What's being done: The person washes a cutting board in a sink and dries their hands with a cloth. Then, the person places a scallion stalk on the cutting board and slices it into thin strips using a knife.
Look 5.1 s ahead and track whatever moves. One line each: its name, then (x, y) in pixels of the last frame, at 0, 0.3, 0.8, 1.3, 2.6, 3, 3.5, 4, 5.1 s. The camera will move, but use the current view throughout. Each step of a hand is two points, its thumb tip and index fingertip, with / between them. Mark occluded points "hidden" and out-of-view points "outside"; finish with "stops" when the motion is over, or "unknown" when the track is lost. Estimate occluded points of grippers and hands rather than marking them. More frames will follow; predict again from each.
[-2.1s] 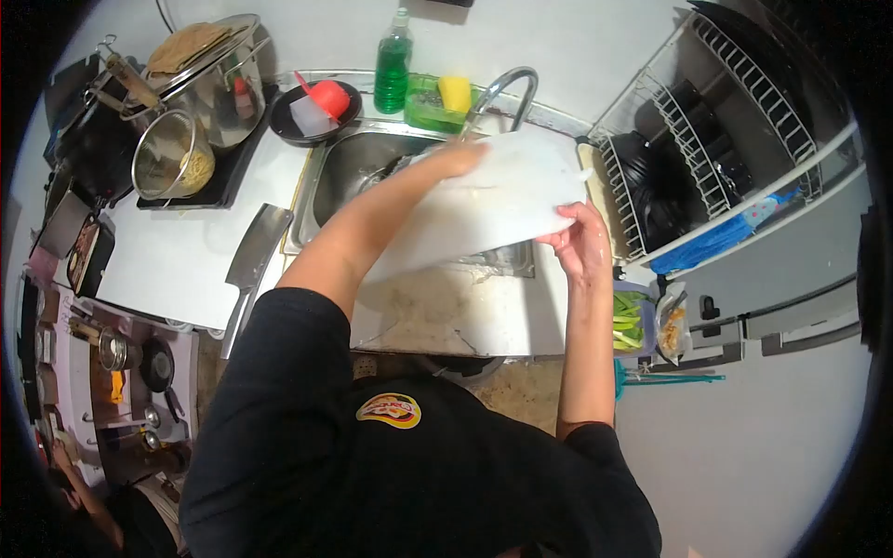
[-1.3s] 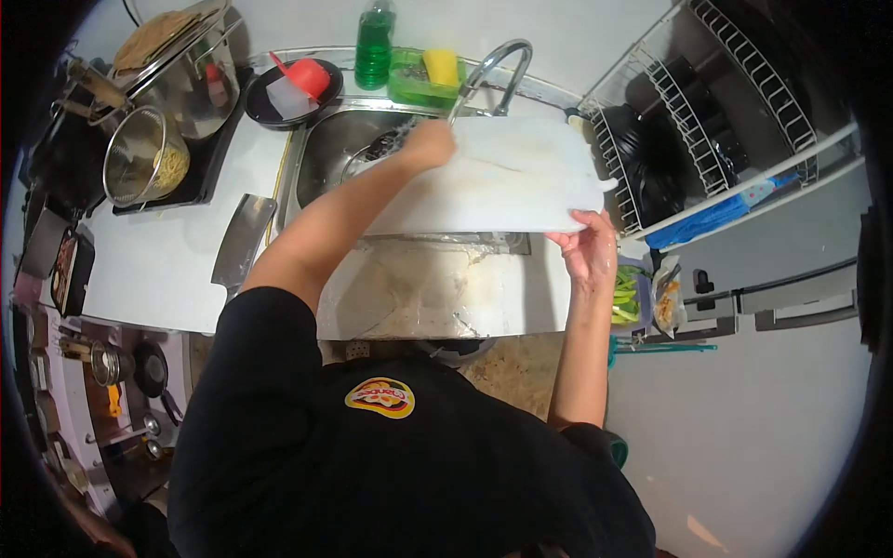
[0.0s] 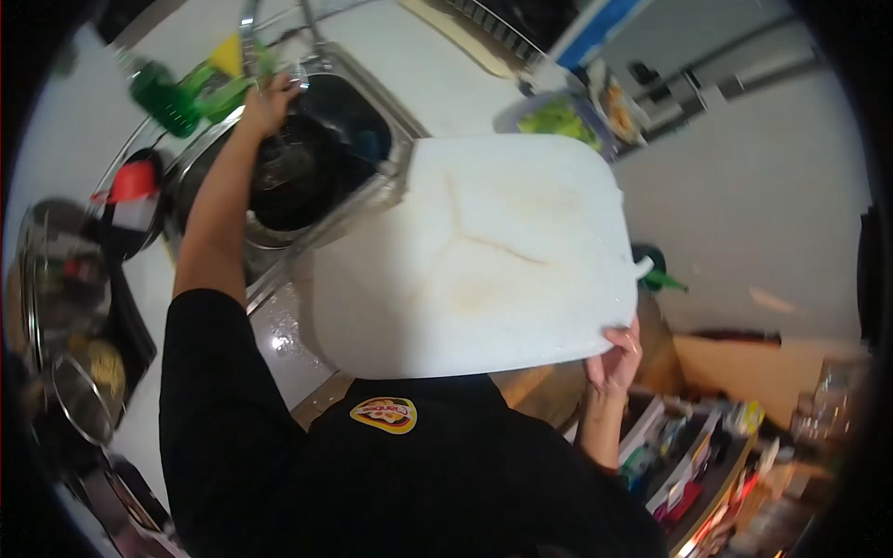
white plastic cutting board: (474, 255) (448, 284) (412, 268) stops
steel cleaver: (216, 370) (214, 368) (211, 365) (193, 381) (342, 303) (354, 307) (357, 328) (325, 285) (263, 322)
scallion stalk: hidden hidden hidden hidden (430, 271) (425, 273) (427, 271) (424, 274) (449, 249)
left hand: (284, 106)/(302, 85) (269, 127)/(294, 102) (244, 397)/(209, 360) (238, 426)/(209, 411) (346, 363)/(333, 354) (356, 369)/(344, 364) (366, 386)/(355, 383) (348, 338)/(334, 331) (294, 378)/(273, 375)
right hand: (611, 334)/(616, 283) (553, 329)/(550, 280) (564, 235)/(562, 237) (580, 159)/(575, 149) (394, 294)/(392, 294) (391, 295)/(388, 293) (389, 296)/(388, 295) (392, 296)/(388, 292) (502, 121)/(514, 84)

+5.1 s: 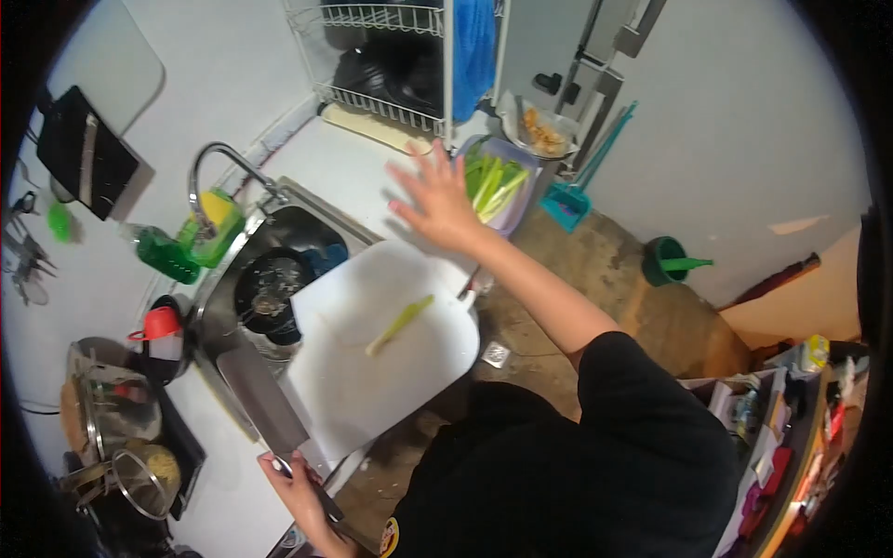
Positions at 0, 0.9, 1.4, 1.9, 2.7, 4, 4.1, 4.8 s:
steel cleaver: (268, 412) (388, 178) (484, 54) (492, 85) (417, 179) (324, 374) stops
blue hand towel: (474, 56) (502, 25) (506, 29) (511, 15) (486, 72) (463, 108) stops
scallion stalk: (399, 324) (399, 324) (399, 324) (399, 324) hidden (395, 313) (388, 316) (431, 343)
left hand: (295, 451)/(279, 450) (519, 105)/(497, 94) (511, 128)/(510, 88) (519, 155)/(506, 112) (411, 201)/(389, 189) (310, 413)/(294, 394) (313, 404)/(290, 387) (420, 341)/(408, 316)
right hand: (393, 203)/(394, 166) (489, 80)/(474, 40) (491, 67)/(475, 53) (518, 7)/(496, 4) (510, 27)/(475, 41) (414, 314)/(407, 321) (409, 318)/(402, 322) (403, 313)/(391, 297)

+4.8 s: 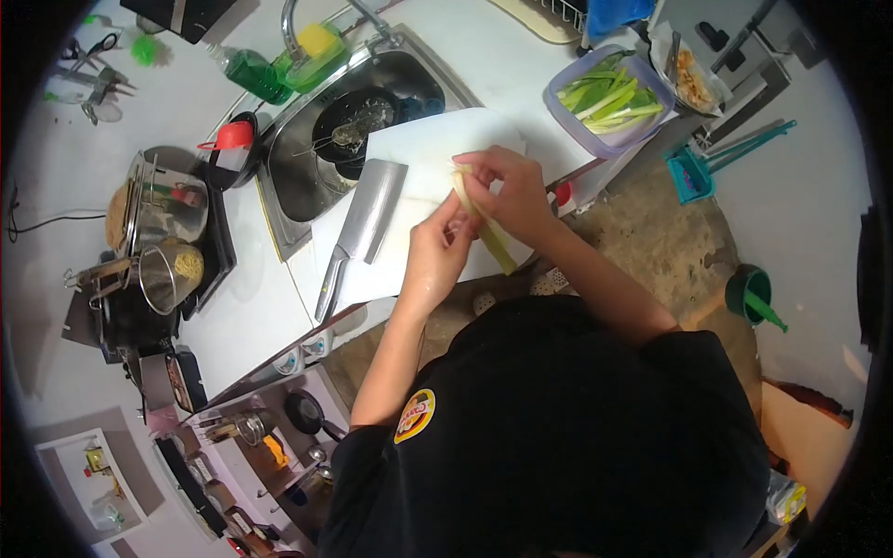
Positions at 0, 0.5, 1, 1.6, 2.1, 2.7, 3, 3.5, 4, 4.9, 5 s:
steel cleaver: (367, 220) (367, 220) (367, 220) (357, 231) (350, 233) (408, 233) (404, 243) (393, 262) (364, 299) (375, 215) (375, 215)
scallion stalk: (481, 223) (467, 229) (440, 219) (421, 240) (426, 235) (431, 233) (429, 237) (433, 234) (427, 230) (414, 255) (416, 255)
left hand: (471, 217)/(471, 186) (453, 191)/(453, 177) (398, 200)/(393, 196) (329, 268)/(330, 232) (328, 291)/(327, 256) (370, 262)/(364, 251) (365, 271)/(360, 259) (357, 296)/(349, 287) (328, 339)/(322, 329) (386, 261)/(375, 239) (407, 262)/(400, 254)
right hand: (464, 180)/(458, 158) (456, 185)/(455, 190) (468, 162)/(474, 156) (453, 232)/(446, 230) (450, 239)/(440, 228) (452, 239)/(439, 228) (450, 237)/(445, 234) (451, 235)/(445, 230) (448, 234)/(443, 230) (435, 241)/(432, 241) (436, 243)/(434, 242)

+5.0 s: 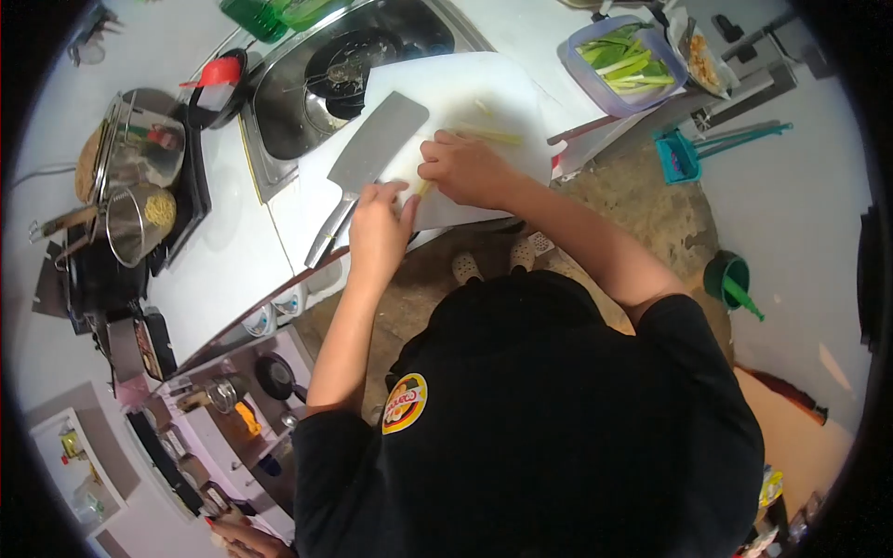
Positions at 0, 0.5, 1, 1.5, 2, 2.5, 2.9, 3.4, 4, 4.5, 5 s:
scallion stalk: (423, 188) (424, 179) (424, 174) (429, 167) (423, 174) (413, 178) (394, 166) (437, 192) (462, 179) (440, 186) (431, 191)
left hand: (409, 198)/(401, 190) (407, 212)/(404, 201) (410, 207)/(399, 209) (403, 206)/(391, 206) (392, 203)/(386, 208) (381, 196)/(387, 189) (359, 196)/(367, 189) (390, 198)/(395, 196) (419, 180)/(421, 179) (416, 185)/(423, 177) (416, 197)/(418, 178)
right hand: (440, 181)/(438, 180) (442, 183)/(439, 178) (443, 198)/(425, 198) (439, 208)/(422, 205) (425, 187)/(414, 187) (417, 192)/(411, 186) (431, 101)/(428, 91) (456, 83)/(454, 73) (493, 126)/(481, 116) (457, 186)/(447, 180) (456, 184)/(446, 181)

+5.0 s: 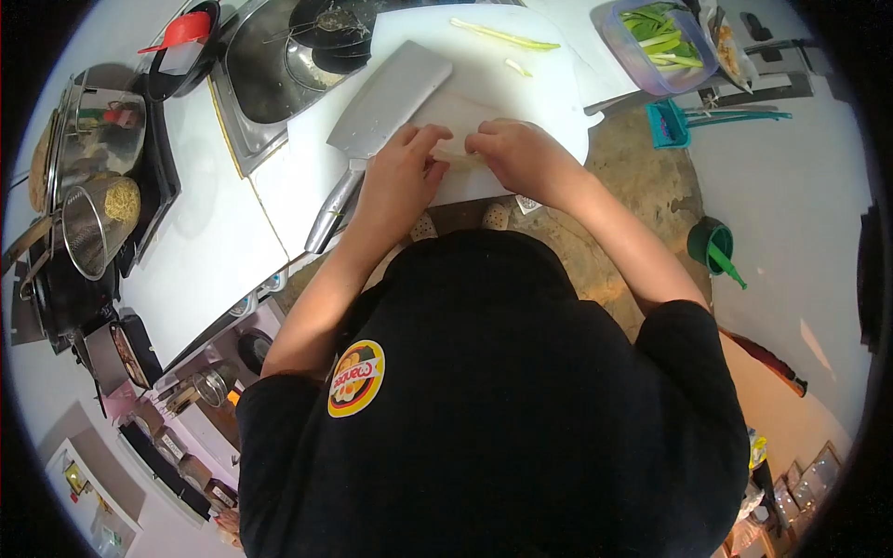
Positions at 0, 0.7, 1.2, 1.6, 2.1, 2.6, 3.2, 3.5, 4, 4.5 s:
steel cleaver: (382, 109) (382, 109) (382, 109) (382, 109) (383, 108) (384, 136) (408, 152) (435, 101) (430, 105) (407, 155)
scallion stalk: (460, 159) (463, 162) (463, 160) (467, 160) (463, 146) (459, 123) (450, 120) (453, 120) (451, 119) (464, 122)
left hand: (442, 166)/(445, 143) (441, 163)/(440, 156) (444, 170)/(447, 162) (443, 178)/(445, 169) (360, 190)/(352, 132) (367, 197)/(356, 174) (389, 209)/(381, 200) (415, 159)/(405, 153) (413, 164)/(401, 158) (389, 216)/(377, 201)
right hand: (490, 152)/(477, 148) (482, 154)/(475, 153) (480, 154)/(470, 151) (487, 173)/(466, 158) (475, 163)/(454, 145) (449, 142)/(436, 123) (458, 148)/(444, 130) (458, 147)/(443, 129) (458, 146)/(441, 127) (496, 145)/(470, 131)

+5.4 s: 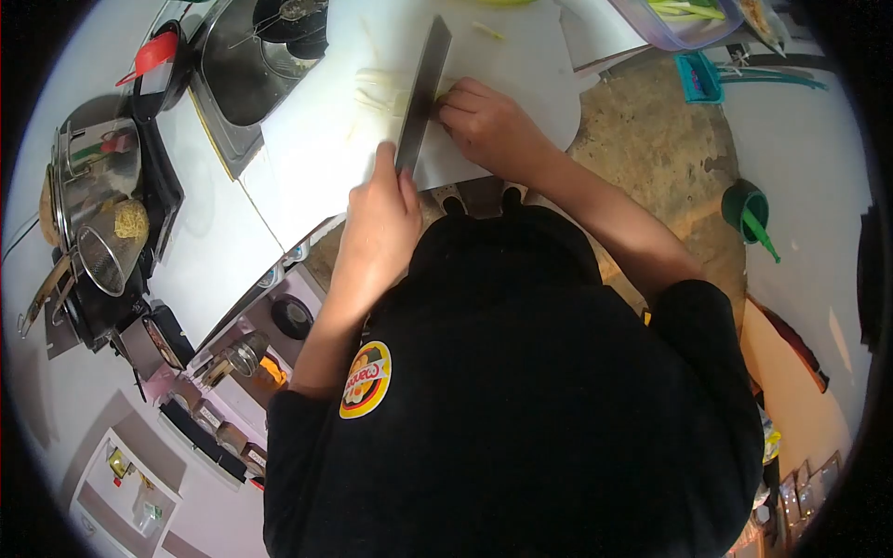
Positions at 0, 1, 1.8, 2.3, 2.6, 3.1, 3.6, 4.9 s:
steel cleaver: (421, 105) (290, 109) (289, 120) stops
scallion stalk: (412, 98) (391, 93) (413, 100) (381, 103) (377, 97) (417, 137) (419, 99) (472, 90)
left hand: (404, 171)/(392, 153) (290, 171)/(274, 157) (404, 97)/(409, 80) (391, 138)/(366, 127) (417, 124)/(404, 114) (379, 65)/(384, 48) (405, 91)/(404, 74) (467, 92)/(470, 75)
right hand: (453, 125)/(445, 121) (480, 67)/(466, 63) (491, 30)/(481, 19) (405, 108)/(404, 96) (444, 76)/(441, 71) (451, 82)/(443, 71) (435, 84)/(432, 76) (478, 118)/(472, 108)

